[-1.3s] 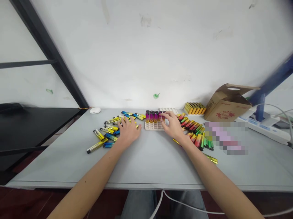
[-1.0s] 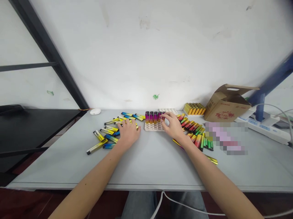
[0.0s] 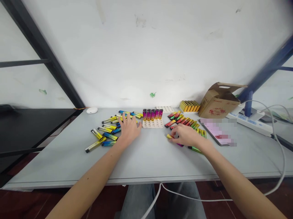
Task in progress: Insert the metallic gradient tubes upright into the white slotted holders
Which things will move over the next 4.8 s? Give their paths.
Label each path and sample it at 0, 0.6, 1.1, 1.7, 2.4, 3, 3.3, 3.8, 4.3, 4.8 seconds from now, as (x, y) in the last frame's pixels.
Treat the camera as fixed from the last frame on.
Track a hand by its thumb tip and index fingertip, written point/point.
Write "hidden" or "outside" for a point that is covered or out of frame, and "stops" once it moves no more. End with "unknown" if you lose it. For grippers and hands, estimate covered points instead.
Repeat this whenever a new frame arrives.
purple-gold gradient tube: (174, 140) (158, 119) (156, 116) (147, 124) (149, 126) (149, 126) (149, 125) (149, 126) (148, 125) (153, 125)
left hand: (139, 123)/(136, 120) (141, 118)/(143, 115) (153, 121)/(155, 120) (147, 116)/(150, 121) (148, 117)/(151, 125) (149, 121)/(150, 125) (148, 121)/(149, 124) (148, 122)/(149, 124) (146, 118)/(149, 123) (155, 121)/(156, 124)
right hand: (170, 139)/(175, 140) (160, 120)/(161, 118) (158, 120)/(161, 119) (179, 107)/(167, 110) (178, 106)/(164, 112) (178, 106)/(164, 113) (178, 106)/(162, 113) (177, 106)/(162, 113) (175, 106)/(161, 114) (164, 112)/(159, 115)

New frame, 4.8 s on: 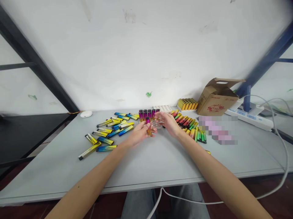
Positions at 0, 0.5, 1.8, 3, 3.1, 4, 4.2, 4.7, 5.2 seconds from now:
purple-gold gradient tube: (148, 127) (149, 125) (157, 115) stops
left hand: (151, 122)/(152, 125) (155, 128)/(155, 127) (142, 118)/(146, 123) (143, 119)/(145, 123) (143, 119)/(146, 124) (142, 120)/(146, 125) (142, 120)/(146, 125) (143, 121)/(147, 125) (145, 123)/(148, 126)
right hand: (160, 112)/(155, 115) (150, 124)/(150, 121) (157, 118)/(154, 111) (159, 123)/(165, 117) (159, 124)/(164, 117) (166, 116)/(171, 113) (168, 116)/(173, 113) (179, 127)/(182, 120) (165, 141)/(170, 131)

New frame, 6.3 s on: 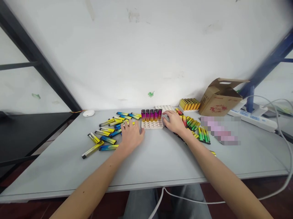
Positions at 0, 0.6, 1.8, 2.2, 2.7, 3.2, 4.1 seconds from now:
white slotted holder: (152, 124) (152, 124) (156, 131) (155, 132) (153, 127) stops
purple-gold gradient tube: (156, 114) (156, 114) (161, 120) (160, 121) (158, 117) stops
purple-gold gradient tube: (160, 114) (160, 114) (165, 119) (163, 120) (162, 117) stops
left hand: (142, 128)/(138, 123) (146, 131)/(141, 131) (140, 129)/(137, 124) (140, 128)/(137, 121) (140, 127)/(137, 121) (141, 127)/(139, 122) (138, 125)/(138, 125)
right hand: (164, 117)/(162, 115) (164, 118)/(163, 116) (166, 134)/(164, 121) (164, 135)/(162, 121) (159, 131)/(161, 121) (158, 128)/(159, 116) (160, 129)/(159, 116)

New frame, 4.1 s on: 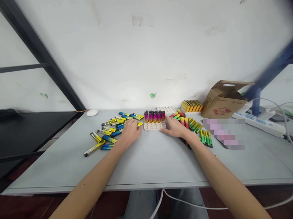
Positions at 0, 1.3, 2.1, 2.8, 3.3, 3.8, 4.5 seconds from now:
yellow-silver gradient tube: hidden hidden hidden (139, 119) (139, 121) (140, 121) (134, 109)
blue-yellow gradient tube: hidden (136, 138) (134, 139) (134, 139) (132, 141) stops
left hand: (139, 126)/(139, 126) (141, 124)/(143, 120) (140, 124)/(143, 122) (141, 124)/(144, 121) (140, 122)/(142, 120) (141, 121)/(142, 122) (130, 113)/(131, 109)

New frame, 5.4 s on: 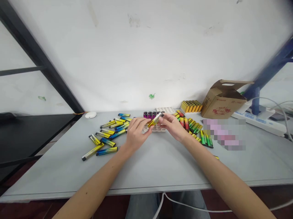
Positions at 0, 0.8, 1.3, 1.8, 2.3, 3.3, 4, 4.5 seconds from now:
yellow-silver gradient tube: (155, 120) (172, 116) (172, 118) (167, 119) (166, 120) (165, 122) (164, 121) (165, 116)
left hand: (151, 126)/(151, 122) (151, 132)/(151, 133) (153, 135)/(153, 135) (153, 134)/(154, 136) (153, 134)/(154, 136) (154, 135)/(154, 136) (153, 134)/(154, 132) (153, 136)/(154, 135)
right hand: (159, 119)/(158, 120) (178, 104)/(171, 113) (171, 111)/(172, 120) (166, 114)/(168, 121) (166, 114)/(167, 122) (164, 115)/(165, 122) (164, 115)/(161, 118) (166, 115)/(166, 114)

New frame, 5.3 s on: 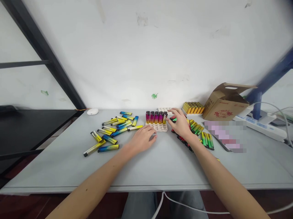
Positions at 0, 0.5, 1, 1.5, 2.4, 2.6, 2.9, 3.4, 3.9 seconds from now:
yellow-silver gradient tube: (135, 128) (137, 126) (140, 124) (153, 117) (177, 117) (176, 118) (173, 119) (175, 119) (172, 119)
left hand: (155, 136)/(156, 135) (148, 128)/(150, 125) (143, 125)/(141, 124) (149, 120)/(146, 116) (160, 133)/(160, 134) (160, 131)/(159, 136) stops
right hand: (168, 119)/(167, 111) (169, 119)/(167, 114) (169, 117)/(170, 108) (155, 127)/(156, 115) (181, 104)/(170, 110) (183, 104)/(172, 117) (175, 108)/(170, 120) (174, 113)/(174, 121) (171, 115)/(172, 122)

